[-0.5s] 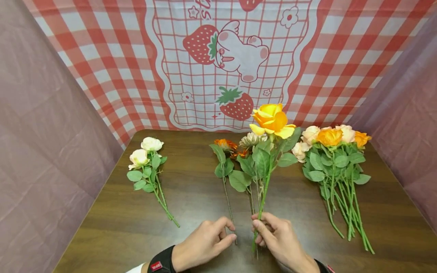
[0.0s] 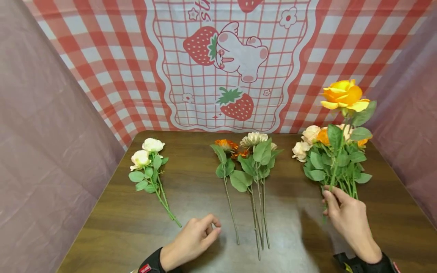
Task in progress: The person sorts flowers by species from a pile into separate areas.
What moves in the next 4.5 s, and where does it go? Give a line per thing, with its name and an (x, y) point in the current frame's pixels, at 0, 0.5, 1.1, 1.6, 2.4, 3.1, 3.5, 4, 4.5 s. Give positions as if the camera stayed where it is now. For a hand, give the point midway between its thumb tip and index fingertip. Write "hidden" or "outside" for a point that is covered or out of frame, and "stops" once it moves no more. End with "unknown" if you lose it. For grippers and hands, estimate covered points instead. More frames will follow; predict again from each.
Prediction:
orange rose: (341, 143) (347, 153) stops
pale peach rose: (148, 176) (148, 176) (148, 176) (148, 176) (156, 160) (228, 172) (279, 186) (342, 155) (348, 162)
left hand: (224, 228) (222, 228) (193, 210) (171, 206) (167, 195) (232, 227) (250, 240) (213, 221) (191, 211)
right hand: (326, 189) (346, 203) (348, 202) (327, 197) (302, 204) (242, 225) (253, 224) (335, 187) (353, 193)

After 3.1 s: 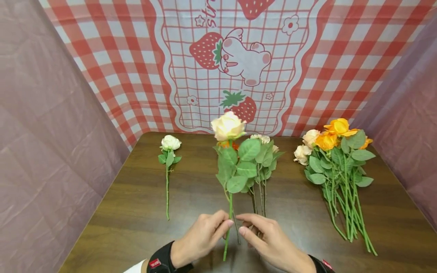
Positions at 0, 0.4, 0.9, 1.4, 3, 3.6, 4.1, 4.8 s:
pale peach rose: (231, 171) (280, 186) (341, 156) (349, 164) (340, 163) stops
white rose: (168, 164) (168, 164) (168, 164) (168, 164) (176, 158) (222, 154) (268, 165) hidden
left hand: (234, 224) (252, 238) (215, 219) (194, 210) (180, 206) (224, 221) (249, 234) unknown
right hand: (243, 223) (254, 222) (335, 188) (354, 196) unknown

